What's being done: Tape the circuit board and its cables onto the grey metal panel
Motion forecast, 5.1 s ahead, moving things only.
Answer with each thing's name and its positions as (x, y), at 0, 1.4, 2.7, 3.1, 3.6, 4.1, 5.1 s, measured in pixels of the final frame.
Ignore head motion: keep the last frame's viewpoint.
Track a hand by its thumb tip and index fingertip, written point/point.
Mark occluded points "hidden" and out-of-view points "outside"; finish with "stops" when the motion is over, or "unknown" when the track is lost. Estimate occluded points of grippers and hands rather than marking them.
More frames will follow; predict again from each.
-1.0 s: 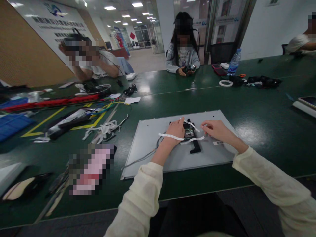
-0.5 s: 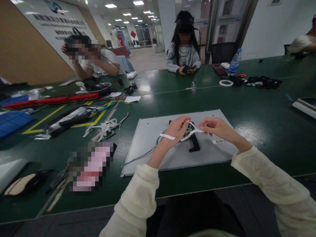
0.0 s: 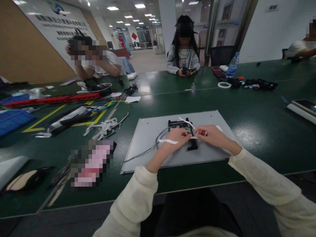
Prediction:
white tape strip: (168, 141) (172, 147) (170, 145) (174, 148) (176, 145) (171, 146) (171, 147)
left hand: (191, 135)/(187, 140) (187, 141)/(182, 140) (182, 141)/(180, 142) (187, 140)/(186, 140) (188, 140)/(186, 140) (182, 142)/(180, 143) (187, 138)/(189, 134)
right hand: (197, 135)/(195, 135) (202, 137)/(200, 135) (205, 136)/(203, 135) (200, 135)/(199, 134) (199, 136)/(199, 135) (205, 135)/(204, 135) (204, 135)/(202, 134)

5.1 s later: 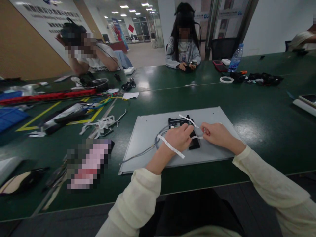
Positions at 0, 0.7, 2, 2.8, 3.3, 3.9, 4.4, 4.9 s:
white tape strip: (171, 147) (173, 147) (177, 148) (164, 144) (178, 117) (160, 132) (158, 134) (160, 131)
white tape strip: (197, 137) (196, 137) (197, 137) (194, 140) (193, 143) stops
left hand: (188, 137)/(190, 133) (187, 136)/(190, 132) (190, 135)/(192, 133) (179, 128)/(180, 133) (166, 139)/(167, 131) (153, 146)/(160, 138) (154, 146)/(159, 137) (155, 147)/(162, 133)
right hand: (206, 134)/(203, 132) (206, 134)/(203, 132) (202, 134)/(200, 132) (179, 151)/(170, 152) (184, 123)/(178, 120) (164, 138)/(160, 136) (162, 139)/(159, 136) (163, 145)/(163, 145)

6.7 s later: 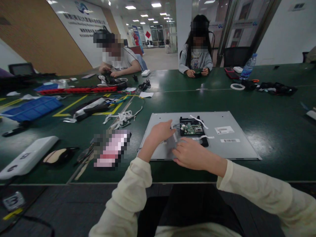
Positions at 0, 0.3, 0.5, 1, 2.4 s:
grey metal panel: (195, 136) (195, 136) (193, 133) (209, 124) (258, 113)
circuit board in black frame with cables: (192, 129) (192, 129) (190, 126) (203, 116) (265, 113)
white tape strip: (174, 135) (174, 135) (173, 133) (186, 113) hidden
white tape strip: (203, 136) (203, 136) (201, 131) (209, 122) hidden
left hand: (174, 129)/(172, 121) (175, 114)/(175, 112) (174, 117)/(174, 115) (169, 114)/(169, 108) (175, 120)/(174, 110)
right hand: (173, 162)/(176, 155) (169, 168)/(161, 164) (169, 160)/(160, 157) (179, 132)/(172, 125) (232, 105)/(233, 103)

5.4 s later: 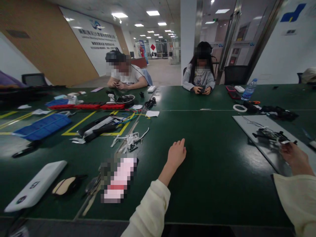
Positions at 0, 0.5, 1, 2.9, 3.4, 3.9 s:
white tape strip: (286, 142) (286, 142) (286, 142) (286, 142) (262, 153) (229, 140)
left hand: (185, 148)/(185, 139) (185, 148)/(185, 139) (183, 146)/(184, 138) (193, 152)/(192, 143) stops

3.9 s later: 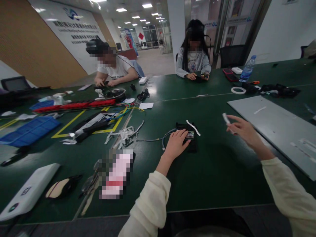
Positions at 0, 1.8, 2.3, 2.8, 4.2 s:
white tape strip: (260, 110) hidden (167, 142) (171, 144) (181, 146)
white tape strip: (227, 120) (176, 145) (168, 143) (176, 150) (177, 147)

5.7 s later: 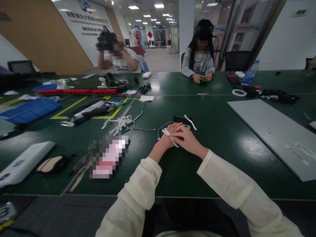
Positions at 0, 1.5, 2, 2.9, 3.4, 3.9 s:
grey metal panel: (276, 132) (270, 130) (244, 134) (203, 142) (201, 142) (201, 142)
circuit board in black frame with cables: (183, 126) (179, 129) (180, 126) (188, 129) (192, 134) (192, 133)
white tape strip: (169, 134) (167, 132) (167, 132) (175, 135) (182, 138) (168, 131)
white tape strip: (172, 139) (168, 134) (168, 134) (176, 137) (181, 139) (169, 133)
left hand: (181, 136)/(185, 127) (186, 135)/(181, 124) (186, 132)/(182, 122) (194, 138)/(190, 126) (199, 141)/(195, 129) (189, 139)/(185, 119)
right hand: (174, 138)/(168, 136) (241, 125)/(247, 122) (220, 138)/(222, 128) (202, 170)/(194, 160) (221, 132)/(216, 131) (215, 132)/(214, 124)

